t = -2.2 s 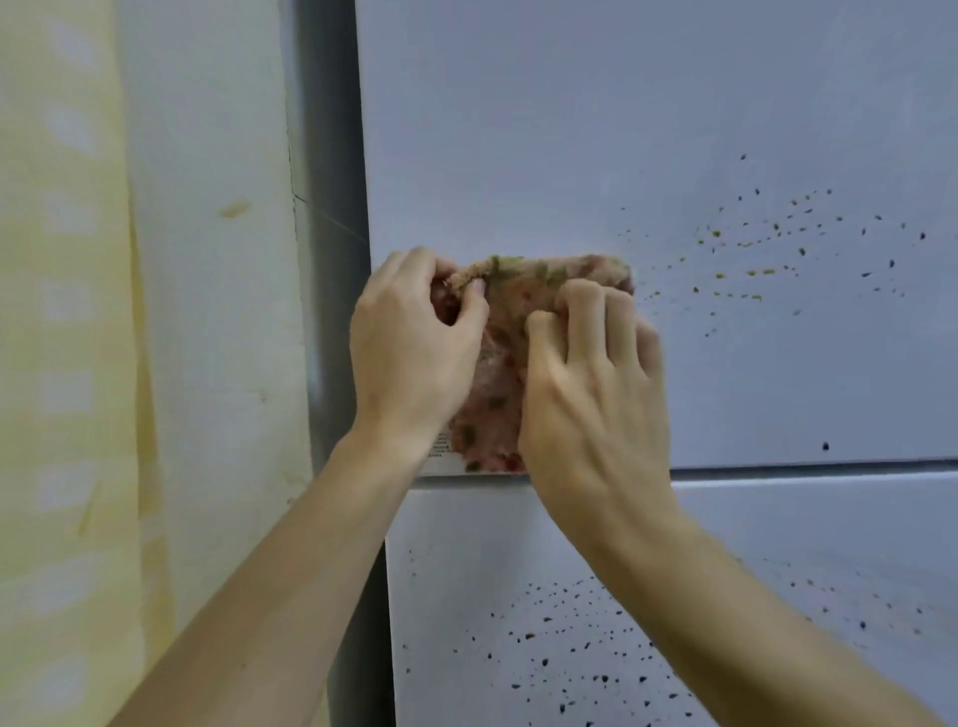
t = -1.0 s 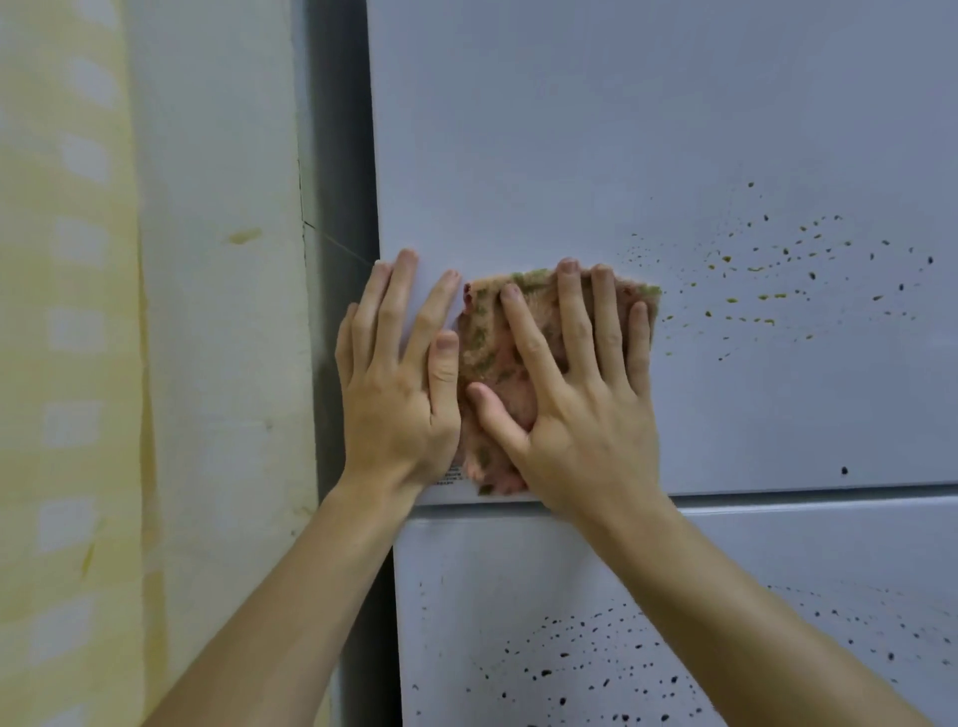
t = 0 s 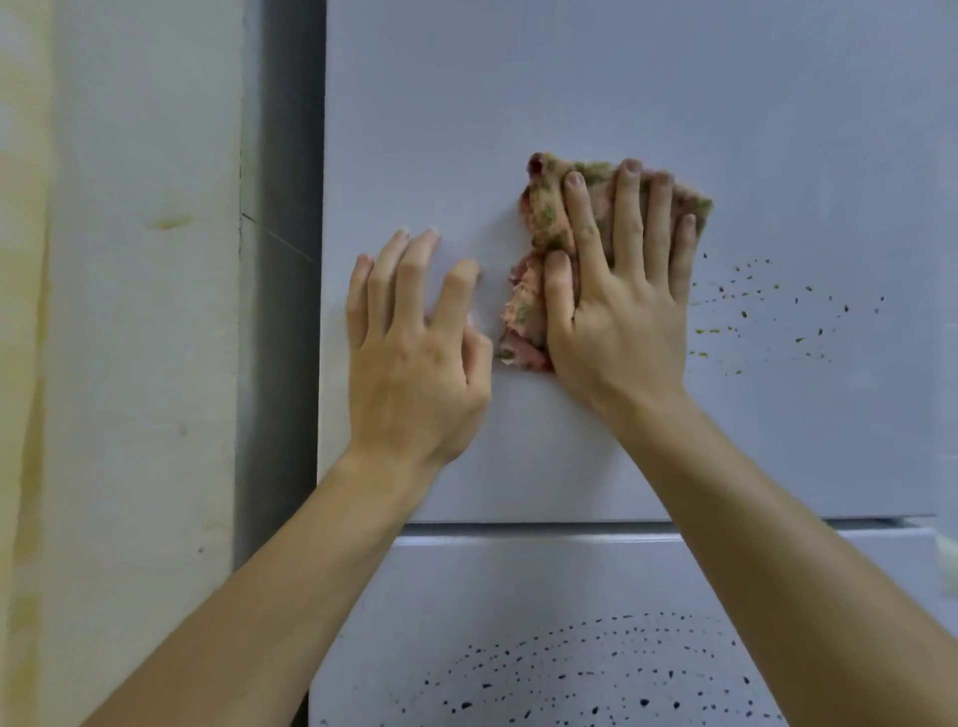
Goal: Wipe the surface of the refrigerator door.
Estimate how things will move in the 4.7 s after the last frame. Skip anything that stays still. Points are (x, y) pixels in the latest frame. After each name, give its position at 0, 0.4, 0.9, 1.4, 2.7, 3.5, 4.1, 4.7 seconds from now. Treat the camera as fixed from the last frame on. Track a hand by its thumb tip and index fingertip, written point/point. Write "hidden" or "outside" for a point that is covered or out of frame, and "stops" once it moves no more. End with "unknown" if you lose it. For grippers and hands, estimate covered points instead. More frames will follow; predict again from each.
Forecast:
pink and green patterned cloth: (602, 258) (611, 398) (613, 331) (638, 280) (734, 429) (785, 415) (828, 402) (862, 369)
left hand: (456, 315)/(458, 266) (461, 316)/(460, 270) (477, 313)/(458, 260) (523, 295)/(516, 241) (568, 302)/(570, 233) (611, 314)/(592, 241) stops
right hand: (564, 249)/(587, 169) (587, 387)/(583, 306) (586, 325)/(602, 249) (596, 264)/(619, 188) (697, 425)/(721, 344) (754, 407)/(788, 322) (814, 388)/(844, 321) (850, 354)/(891, 294)

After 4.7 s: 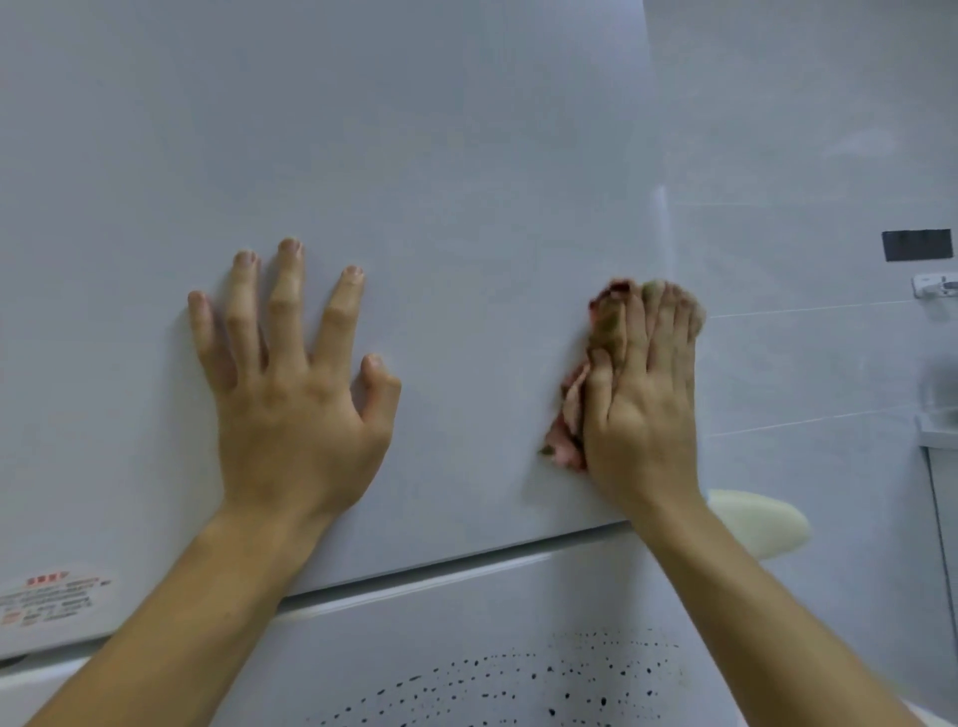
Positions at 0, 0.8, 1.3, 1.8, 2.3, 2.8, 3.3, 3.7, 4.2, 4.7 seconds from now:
pink and green patterned cloth: (626, 372) (656, 439) (543, 228) (562, 302) (311, 193) (560, 251) (275, 267) (317, 314) (252, 217) (357, 442)
left hand: (356, 346)/(334, 268) (356, 349)/(334, 274) (330, 345)/(328, 272) (225, 329)/(221, 261) (116, 334)/(114, 246) (100, 331)/(104, 286) (55, 353)/(74, 286) (40, 372)/(9, 310) (30, 376)/(9, 301) (46, 412)/(22, 326)
right hand: (611, 359)/(640, 299) (651, 410)/(701, 357) (506, 208)/(547, 141) (523, 299)/(534, 225) (259, 181)/(281, 96) (526, 236)/(563, 172) (223, 247)/(256, 153) (299, 294)/(307, 213) (183, 195)/(224, 100) (358, 429)/(344, 347)

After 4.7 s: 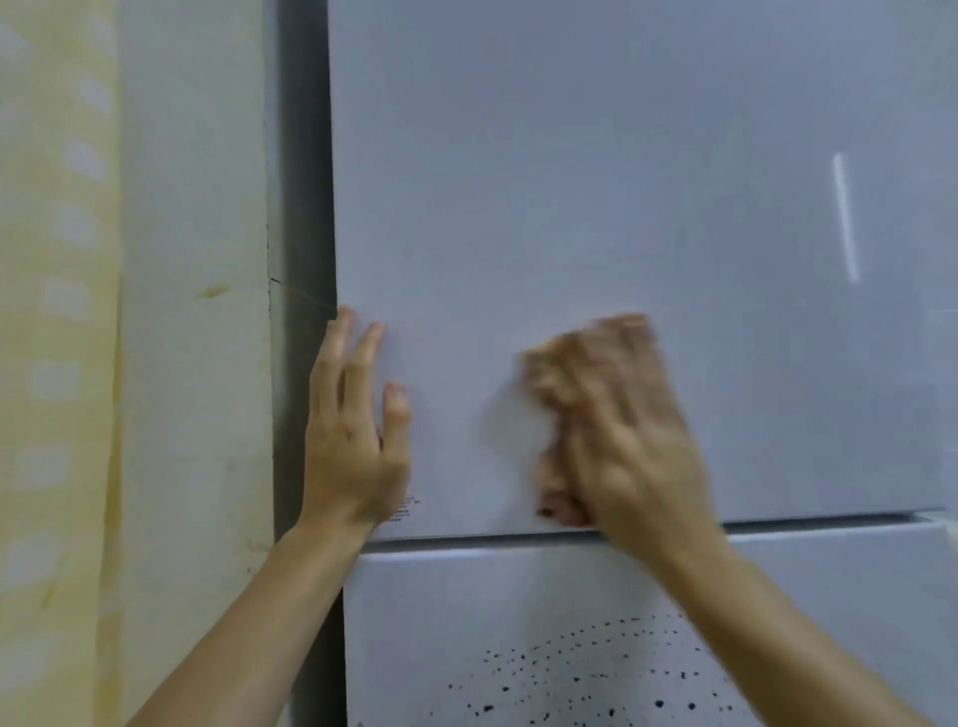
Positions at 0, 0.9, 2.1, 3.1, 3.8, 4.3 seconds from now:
pink and green patterned cloth: (596, 417) (669, 452) (680, 467) (434, 484) (395, 447) (706, 379)
left hand: (394, 379)/(371, 320) (423, 397)/(417, 349) (409, 395)/(411, 355) (371, 399)/(395, 349) (342, 391)/(357, 338) (439, 414)/(407, 364)
right hand: (593, 406)/(589, 339) (642, 444)/(661, 381) (649, 460)/(670, 393) (427, 482)/(429, 416) (359, 466)/(372, 394) (681, 368)/(718, 305)

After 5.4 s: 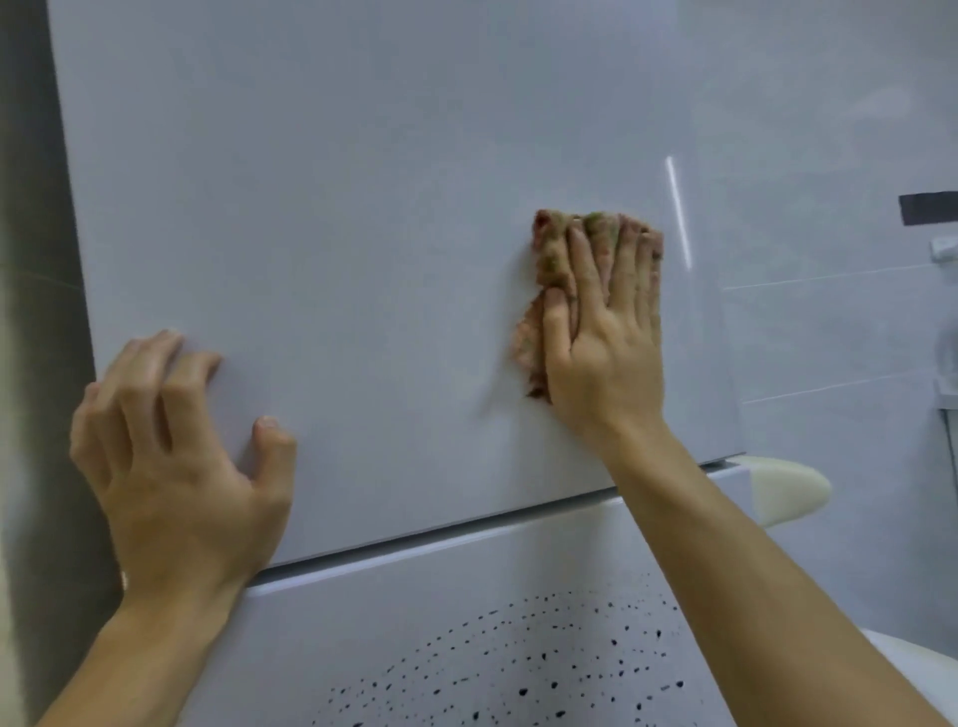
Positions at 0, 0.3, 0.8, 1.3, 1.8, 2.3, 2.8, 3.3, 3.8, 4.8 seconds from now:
pink and green patterned cloth: (588, 303) (610, 246) (249, 426) (693, 384) (446, 302) (179, 503) (231, 672) (317, 621) outside outside
left hand: (257, 411)/(202, 360) (244, 424)/(204, 362) (142, 424)/(136, 360) (231, 431)/(198, 364) (183, 454)/(138, 379) (74, 554)/(85, 491) (11, 697)/outside (26, 725)/outside outside outside
right hand: (558, 290)/(583, 228) (585, 227)/(637, 186) (234, 447)/(205, 372) (683, 373)/(739, 333) (399, 292)/(432, 218) (174, 536)/(129, 450) (239, 660)/(212, 582) (305, 620)/(331, 522) outside outside

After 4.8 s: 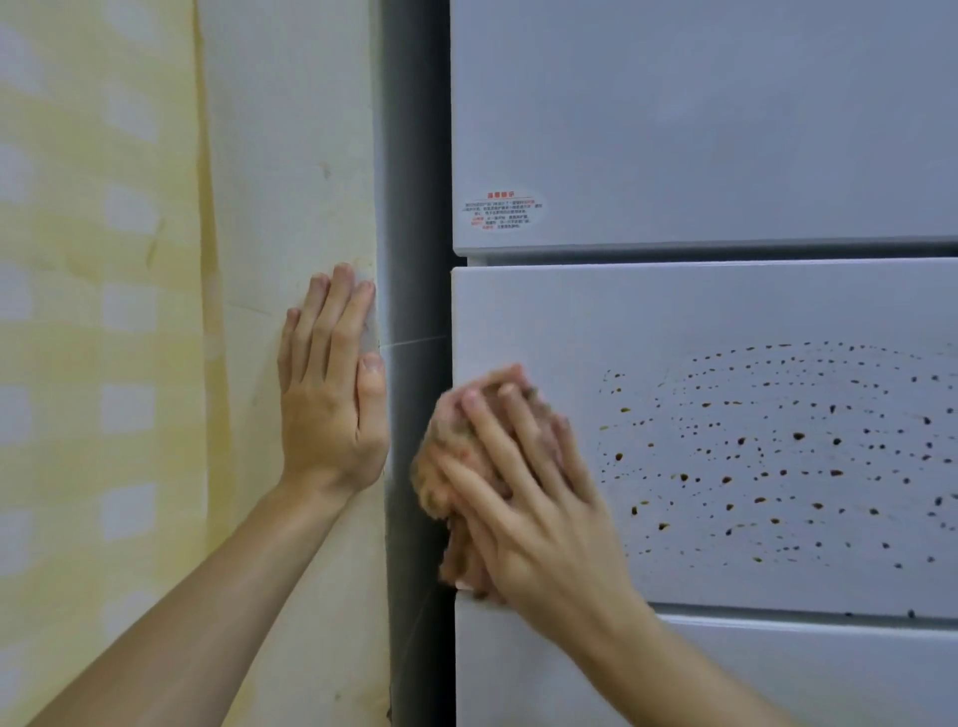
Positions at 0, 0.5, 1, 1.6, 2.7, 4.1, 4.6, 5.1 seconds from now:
pink and green patterned cloth: (494, 480) (510, 485) (550, 327) (575, 517) (623, 348) (748, 334) (709, 376) (696, 448)
left hand: (361, 349)/(358, 281) (377, 361)/(358, 288) (383, 364)/(357, 290) (444, 394)/(424, 319) (506, 406)/(494, 329) (520, 402)/(511, 322) (580, 391)/(533, 322) (575, 388)/(550, 327)
right hand: (474, 493)/(451, 442) (480, 499)/(482, 425) (524, 320)/(562, 244) (553, 514)/(561, 436) (591, 336)/(627, 256) (745, 319)/(757, 245) (677, 357)/(695, 291) (667, 447)/(670, 386)

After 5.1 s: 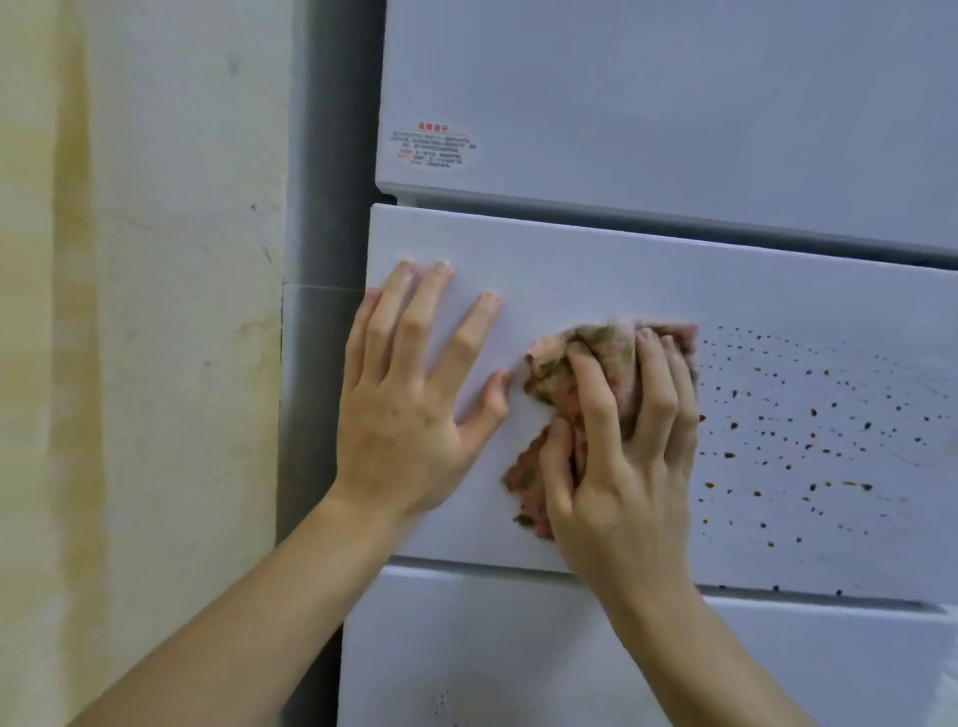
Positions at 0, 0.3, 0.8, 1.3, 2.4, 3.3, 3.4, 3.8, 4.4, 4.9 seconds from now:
pink and green patterned cloth: (603, 423) (622, 470) (625, 430) (675, 363) (689, 480) (698, 491) (706, 455) (693, 454) (764, 357) (782, 399)
left hand: (492, 351)/(473, 284) (493, 354)/(475, 285) (481, 359)/(477, 291) (485, 367)/(476, 291) (501, 383)/(487, 311) (523, 396)/(511, 321) (522, 397)/(509, 322) (520, 397)/(508, 326) (559, 415)/(550, 343) (557, 411)/(549, 341)
right hand: (577, 420)/(587, 359) (594, 453)/(615, 388) (583, 404)/(619, 334) (632, 351)/(668, 275) (651, 458)/(694, 397) (658, 472)/(693, 408) (667, 431)/(698, 363) (662, 424)/(701, 364) (739, 333)/(786, 267) (752, 374)/(796, 304)

